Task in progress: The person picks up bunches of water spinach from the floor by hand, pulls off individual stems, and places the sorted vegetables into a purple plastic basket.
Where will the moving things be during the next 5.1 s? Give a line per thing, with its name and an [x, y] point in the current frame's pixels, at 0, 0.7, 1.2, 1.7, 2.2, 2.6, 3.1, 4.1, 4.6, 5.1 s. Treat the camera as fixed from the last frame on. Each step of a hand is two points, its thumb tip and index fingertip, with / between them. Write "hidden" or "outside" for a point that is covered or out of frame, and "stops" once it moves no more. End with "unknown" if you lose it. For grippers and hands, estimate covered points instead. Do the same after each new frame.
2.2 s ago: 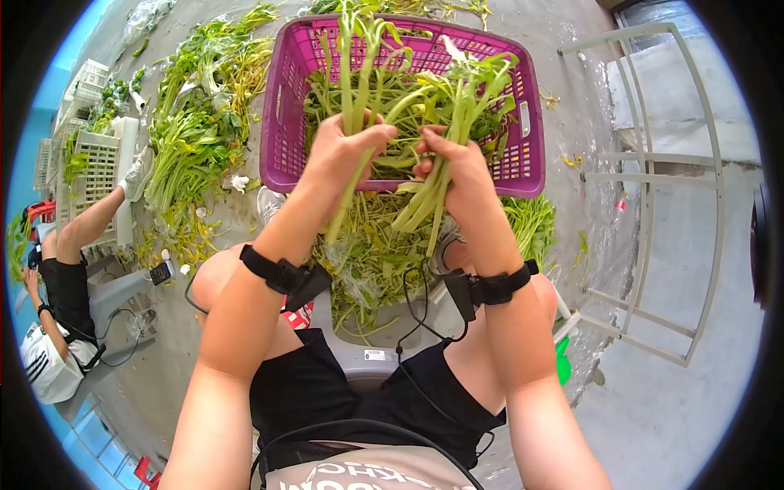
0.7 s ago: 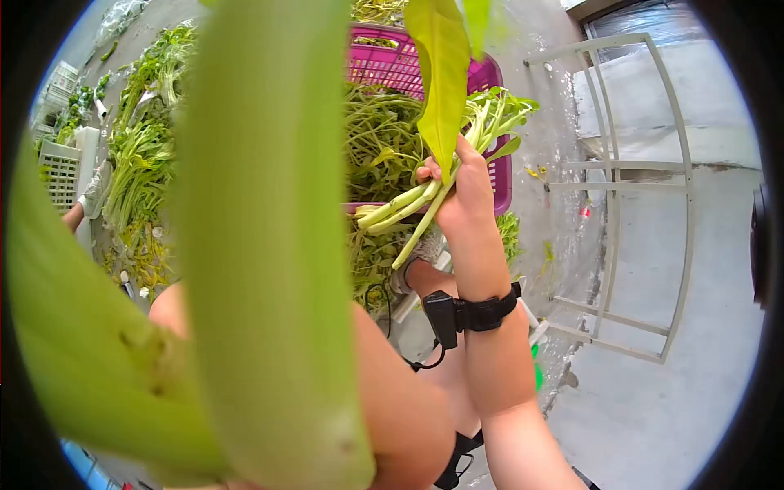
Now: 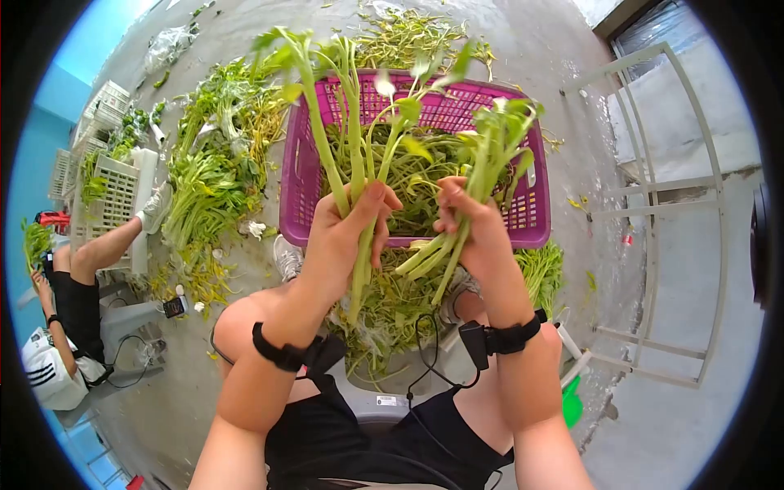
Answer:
small bunch of water spinach stems: [349, 159] [387, 136] [357, 126] [331, 130] [338, 135] [335, 138] [278, 173] [378, 230] [367, 225] [343, 228]
thick leafy bunch of water spinach: [475, 190] [455, 185] [445, 190] [439, 195] [442, 197] [444, 198] [469, 202] [464, 264] [436, 258] [455, 258]
left hand: [378, 181]/[397, 207] [418, 187]/[418, 174] [395, 175]/[400, 179] [379, 167]/[369, 151] [380, 175]/[369, 152] [369, 176]/[368, 154] [315, 209]/[325, 200] [409, 288]/[410, 282] [396, 284]/[396, 280] [369, 263]/[365, 281]
right hand: [455, 180]/[446, 183] [422, 199]/[414, 198] [413, 210]/[411, 202] [401, 222]/[406, 212] [406, 222]/[410, 212] [414, 221]/[414, 212] [438, 203]/[442, 195] [410, 310]/[419, 285] [390, 305]/[395, 280] [406, 290]/[414, 271]

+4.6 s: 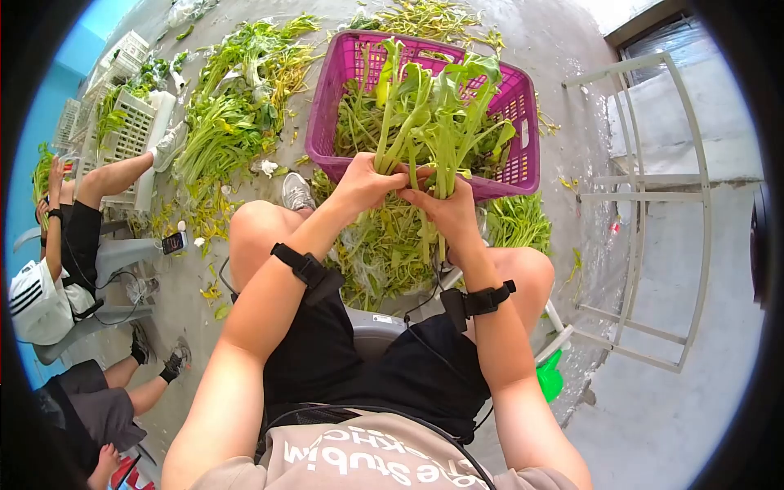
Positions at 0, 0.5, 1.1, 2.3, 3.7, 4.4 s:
small bunch of water spinach stems: [394, 126] [376, 124] [347, 113] [370, 113] [383, 133] [397, 136]
thick leafy bunch of water spinach: [446, 157] [460, 161] [451, 166] [467, 179] [461, 171] [444, 170]
left hand: [412, 175]/[411, 175] [392, 155]/[386, 171] [374, 135]/[378, 151] [395, 149]/[398, 149] [404, 161]/[402, 164] [423, 178]/[422, 175]
right hand: [405, 193]/[410, 175] [420, 181]/[426, 171] [427, 183]/[428, 172] [435, 177]/[430, 169] [433, 181]/[426, 159] [415, 201]/[412, 161]

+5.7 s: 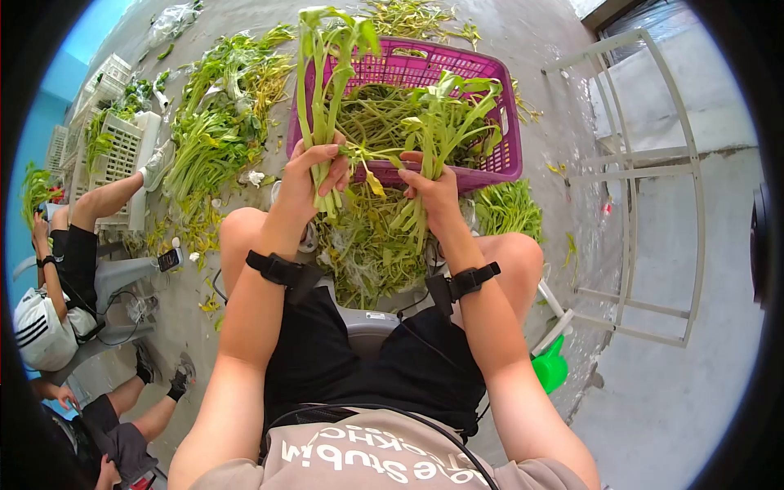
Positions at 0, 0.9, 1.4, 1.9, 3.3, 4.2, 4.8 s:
small bunch of water spinach stems: [321, 110] [256, 84] [219, 87] [265, 111] [337, 128] [332, 149] [336, 132]
thick leafy bunch of water spinach: [434, 157] [387, 158] [366, 178] [407, 160] [404, 171] [402, 173] [407, 164]
left hand: [332, 143]/[341, 142] [233, 101]/[258, 97] [205, 84]/[218, 78] [308, 122]/[309, 135] [367, 156]/[365, 157] [359, 160]/[359, 157] [366, 166]/[359, 163]
right hand: [401, 172]/[404, 157] [361, 188]/[356, 172] [363, 223]/[358, 214] [388, 178]/[392, 175] [378, 186]/[378, 188] stops

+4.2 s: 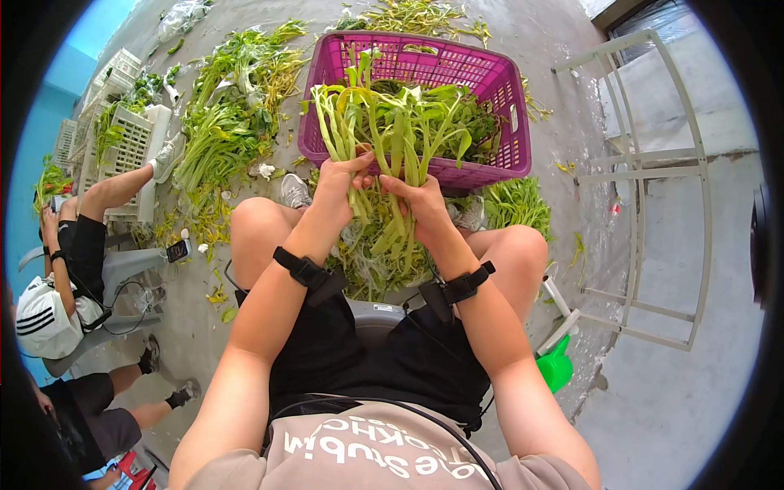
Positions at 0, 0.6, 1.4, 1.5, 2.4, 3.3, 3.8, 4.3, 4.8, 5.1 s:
small bunch of water spinach stems: [343, 141] [347, 124] [348, 121] [340, 121] [356, 139] [344, 110] [345, 111] [361, 114] [330, 112] [342, 142]
thick leafy bunch of water spinach: [412, 165] [417, 157] [419, 156] [423, 155] [464, 157] [430, 158] [429, 159] [424, 158] [439, 157] [463, 164]
left hand: [370, 152]/[370, 149] [377, 157]/[370, 154] [375, 158]/[369, 154] [368, 155]/[364, 152] [366, 179]/[356, 184] [374, 147]/[375, 136] [373, 148]/[377, 144] [380, 155]/[381, 152] [358, 149]/[357, 147] [368, 176]/[368, 174]
right hand: [385, 178]/[386, 176] [389, 180]/[391, 175] [390, 183]/[392, 181] [395, 178]/[397, 176] [461, 157]/[441, 148] [411, 177]/[399, 171] [408, 177]/[400, 172] [398, 185]/[396, 183] [411, 182]/[404, 176] [455, 174]/[433, 167]

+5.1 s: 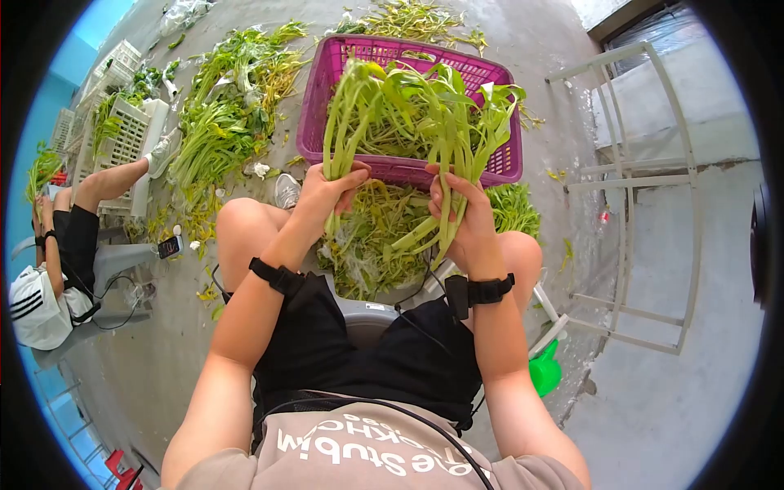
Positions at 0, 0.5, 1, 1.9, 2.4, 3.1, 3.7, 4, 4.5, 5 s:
small bunch of water spinach stems: [343, 141] [358, 140] [346, 130] [319, 118] [332, 120] [332, 115] [350, 113] [326, 107] [355, 165] [333, 121]
thick leafy bunch of water spinach: [459, 165] [431, 173] [466, 191] [435, 163] [424, 160] [423, 161] [423, 164] [437, 165] [469, 176] [447, 164]
left hand: [366, 175]/[367, 173] [389, 176]/[390, 173] [363, 162]/[373, 156] [356, 143]/[359, 145] [363, 147]/[366, 146] [367, 153]/[362, 151] [366, 160]/[360, 149] [345, 145]/[337, 140] [375, 185]/[367, 201] [363, 146]/[364, 149]
right hand: [451, 174]/[430, 167] [400, 207]/[400, 202] [466, 164]/[456, 165] [407, 184]/[405, 177] [392, 204]/[396, 196] [390, 197]/[395, 191] [391, 198]/[395, 193] [409, 190]/[406, 186] [455, 173]/[441, 166] [412, 185]/[413, 179]

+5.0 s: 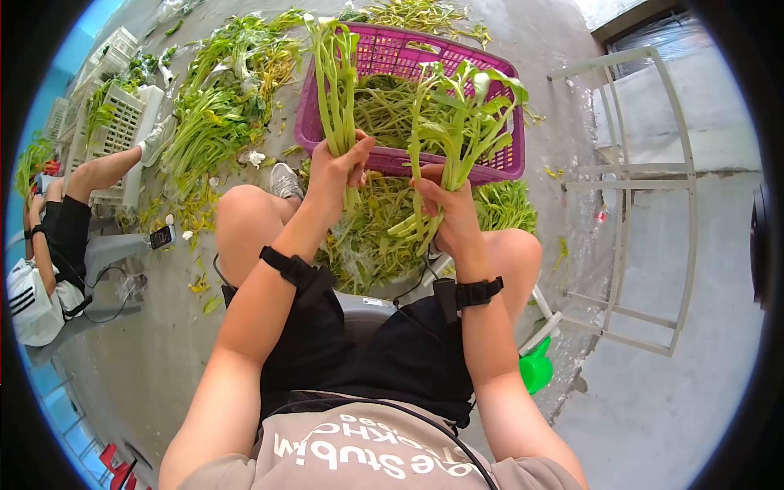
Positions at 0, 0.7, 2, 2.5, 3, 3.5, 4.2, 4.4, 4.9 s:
small bunch of water spinach stems: [338, 110] [329, 104] [376, 125] [371, 121] [364, 120] [342, 117] [355, 116] stops
thick leafy bunch of water spinach: [454, 159] [433, 152] [441, 157] [453, 170] [437, 163] [455, 180] [438, 153] [427, 154] [425, 161]
left hand: [368, 137]/[369, 140] [361, 128]/[360, 131] [400, 166]/[397, 164] [390, 155]/[387, 167] [392, 152]/[391, 153] [369, 137]/[369, 153] [388, 147]/[384, 150] stops
right hand: [418, 179]/[418, 173] [399, 188]/[403, 182] [401, 179]/[407, 174] [426, 166]/[422, 164] [407, 179]/[403, 172] [440, 166]/[428, 159] [398, 187]/[405, 178] [389, 187]/[396, 178] [391, 186]/[394, 179]

